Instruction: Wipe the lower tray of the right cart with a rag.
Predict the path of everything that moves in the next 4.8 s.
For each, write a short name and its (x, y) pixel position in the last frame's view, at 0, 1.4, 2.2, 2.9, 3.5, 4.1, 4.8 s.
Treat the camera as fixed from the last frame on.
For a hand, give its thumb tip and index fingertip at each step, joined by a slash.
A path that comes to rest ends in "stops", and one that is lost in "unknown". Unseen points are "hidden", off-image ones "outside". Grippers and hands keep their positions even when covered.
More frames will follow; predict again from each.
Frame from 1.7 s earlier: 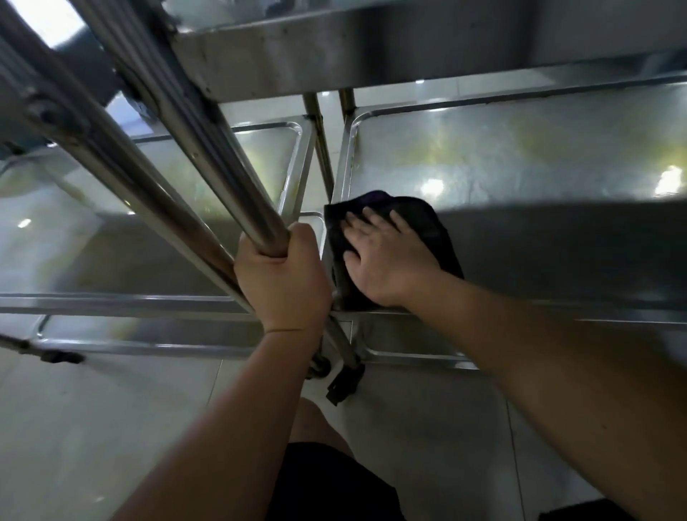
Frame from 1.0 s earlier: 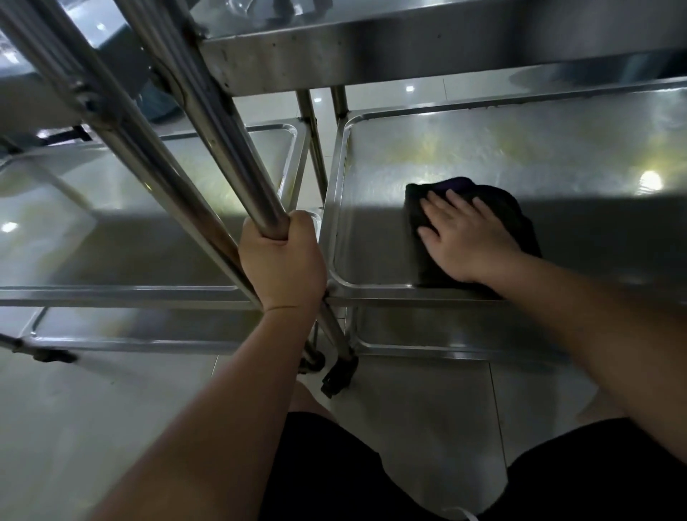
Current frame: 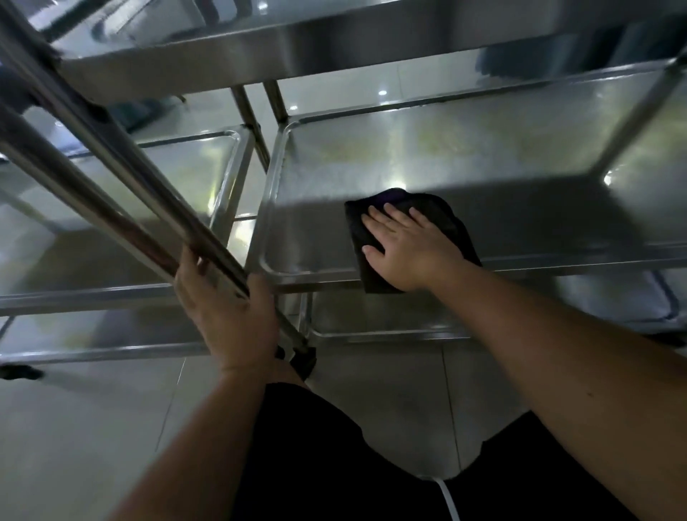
dark cleaning rag: (410, 236) outside outside outside outside outside (377, 252)
left hand: (250, 277)/(200, 248) (548, 224)/(511, 199) (548, 225)/(513, 195) (540, 229)/(517, 213) (537, 231)/(517, 222) (530, 223)/(511, 205) (311, 228)/(298, 219)
right hand: (365, 241)/(364, 209) outside outside (646, 150)/(663, 126) outside (660, 243)/(657, 226) (335, 286)/(342, 246)

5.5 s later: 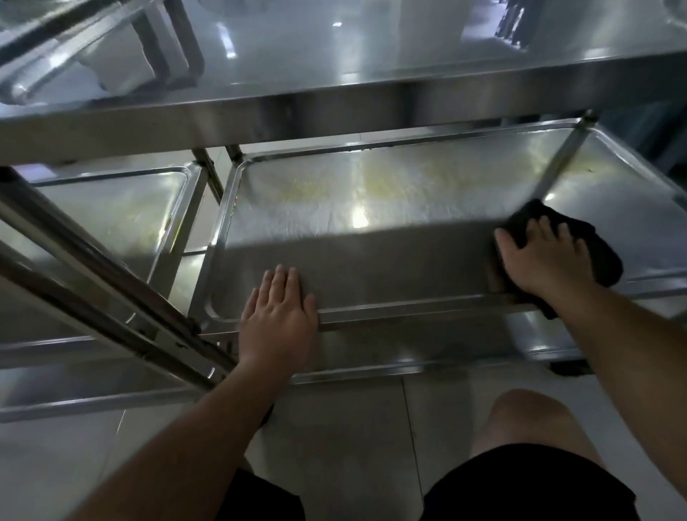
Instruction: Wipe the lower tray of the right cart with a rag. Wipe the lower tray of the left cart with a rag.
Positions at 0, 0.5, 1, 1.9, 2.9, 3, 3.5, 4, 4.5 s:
dark cleaning rag: (558, 252) (360, 261) (381, 292) hidden hidden hidden hidden hidden hidden
right hand: (498, 228)/(530, 222) (313, 285)/(326, 244) (371, 322)/(344, 280) unknown

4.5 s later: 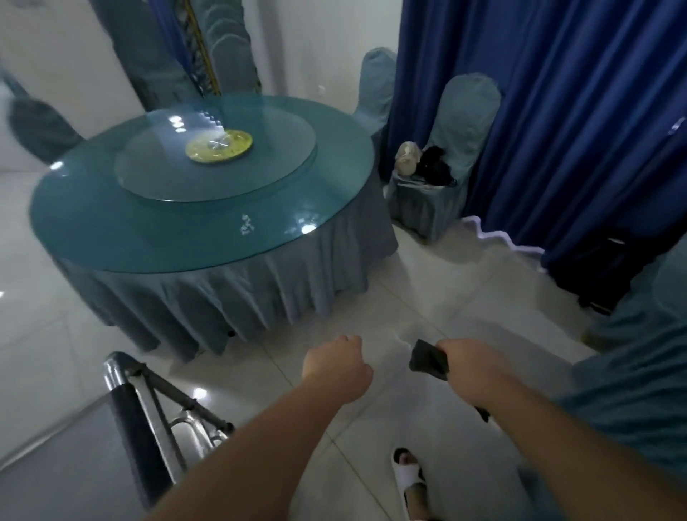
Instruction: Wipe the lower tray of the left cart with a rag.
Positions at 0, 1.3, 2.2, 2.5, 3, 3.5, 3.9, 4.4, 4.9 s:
dark cleaning rag: (433, 361) (177, 221) (53, 223) outside outside outside outside (31, 399) (131, 434)
left hand: (366, 361)/(355, 344) (133, 255)/(128, 260) (22, 260)/(12, 270) outside outside outside outside/(17, 368) (79, 357)/(104, 360) (163, 401)/(178, 397)
right hand: (448, 365)/(446, 371) (190, 215)/(183, 219) (69, 211)/(62, 216) outside outside outside outside (10, 406)/(27, 401) (117, 437)/(128, 440)

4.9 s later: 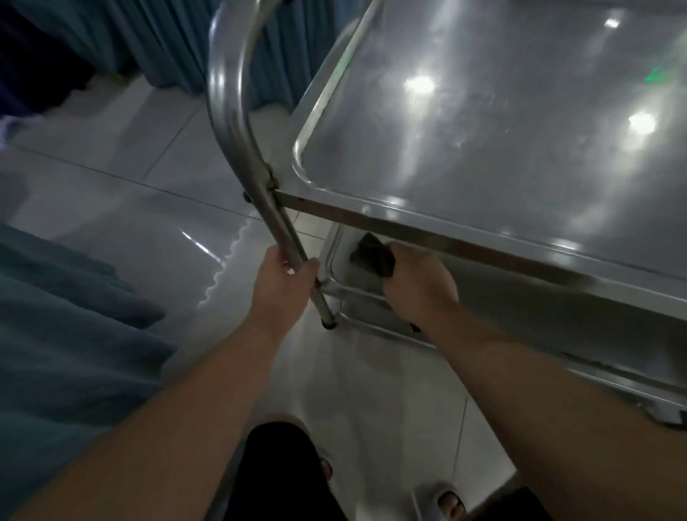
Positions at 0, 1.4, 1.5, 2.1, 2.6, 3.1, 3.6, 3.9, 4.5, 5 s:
dark cleaning rag: (375, 258) (397, 231) (366, 252) (395, 194) (361, 260) (407, 298) (485, 311) (495, 318) (481, 320) (651, 383)
left hand: (314, 256)/(299, 248) (306, 228)/(303, 246) (305, 228)/(304, 248) (307, 233)/(306, 252) (306, 231)/(302, 249) (304, 233)/(301, 244) (391, 284)/(385, 272) (425, 271)/(416, 254) (424, 272)/(416, 260) (483, 311)/(472, 287)
right hand: (392, 274)/(384, 259) (360, 233)/(374, 209) (334, 259)/(340, 234) (366, 195)/(379, 173) (329, 270)/(335, 241) (381, 315)/(378, 281) (449, 309)/(451, 276) (465, 323)/(464, 289) (449, 344)/(451, 302) (606, 395)/(614, 353)

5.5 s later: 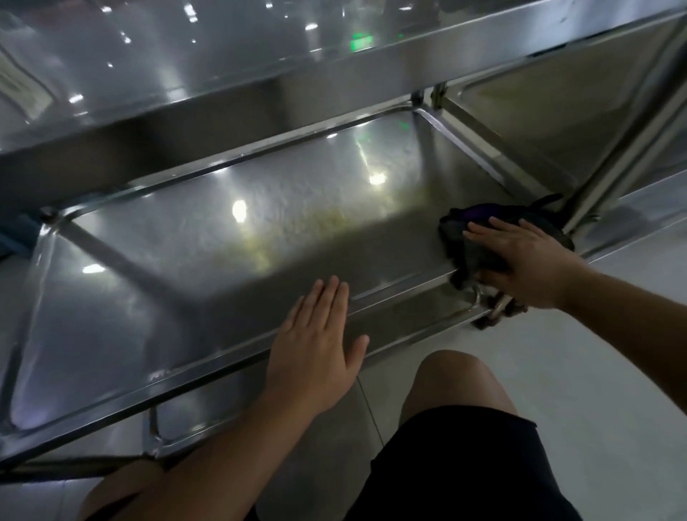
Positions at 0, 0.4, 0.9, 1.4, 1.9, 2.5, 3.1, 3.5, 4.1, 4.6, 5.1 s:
dark cleaning rag: (499, 242) (445, 256) (498, 201) (486, 220) (452, 161) (453, 161) (448, 182) (331, 212) (449, 199) (285, 267) (394, 171)
left hand: (360, 333)/(337, 286) (359, 333)/(337, 289) (364, 334)/(339, 288) (361, 335)/(335, 290) (362, 337)/(336, 290) (357, 337)/(335, 290) (357, 341)/(340, 291) (359, 341)/(339, 288) (185, 319)/(169, 306) (182, 329)/(160, 312) (190, 328)/(162, 310)
right hand: (480, 272)/(466, 229) (433, 281)/(411, 244) (465, 202)/(475, 176) (458, 221)/(473, 199) (423, 164)/(431, 143) (425, 164)/(433, 143) (418, 189)/(426, 161) (303, 227)/(299, 197) (408, 199)/(425, 175) (249, 296)/(254, 255) (358, 172)/(384, 154)

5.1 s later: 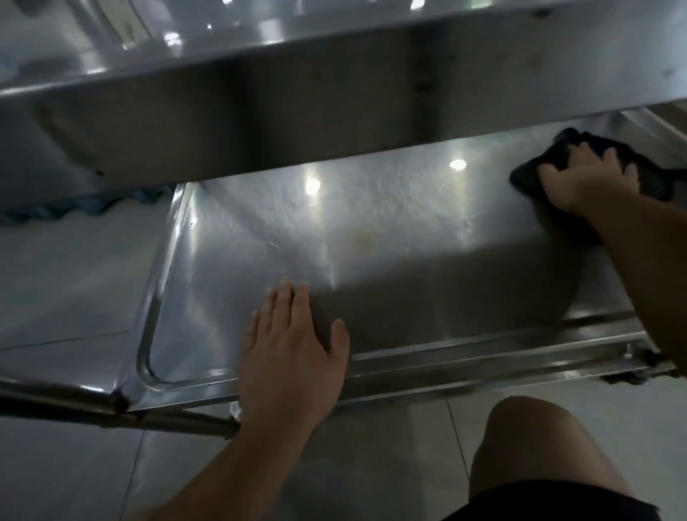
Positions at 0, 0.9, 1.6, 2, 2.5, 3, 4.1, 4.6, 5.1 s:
dark cleaning rag: (588, 174) (497, 251) (381, 251) (488, 269) (483, 309) (452, 374) (309, 353) (261, 383) (359, 386)
left hand: (337, 318)/(298, 287) (335, 315)/(299, 282) (332, 324)/(302, 286) (323, 319)/(301, 298) (331, 312)/(317, 320) (337, 321)/(323, 289) (254, 449)/(261, 441) (224, 415)/(211, 399) (215, 404)/(213, 407)
right hand: (540, 168)/(572, 151) (443, 247)/(469, 210) (337, 261)/(348, 220) (448, 291)/(436, 238) (453, 378)/(424, 285) (446, 412)/(420, 379) (290, 333)/(293, 335) (234, 411)/(226, 386) (360, 424)/(342, 391)

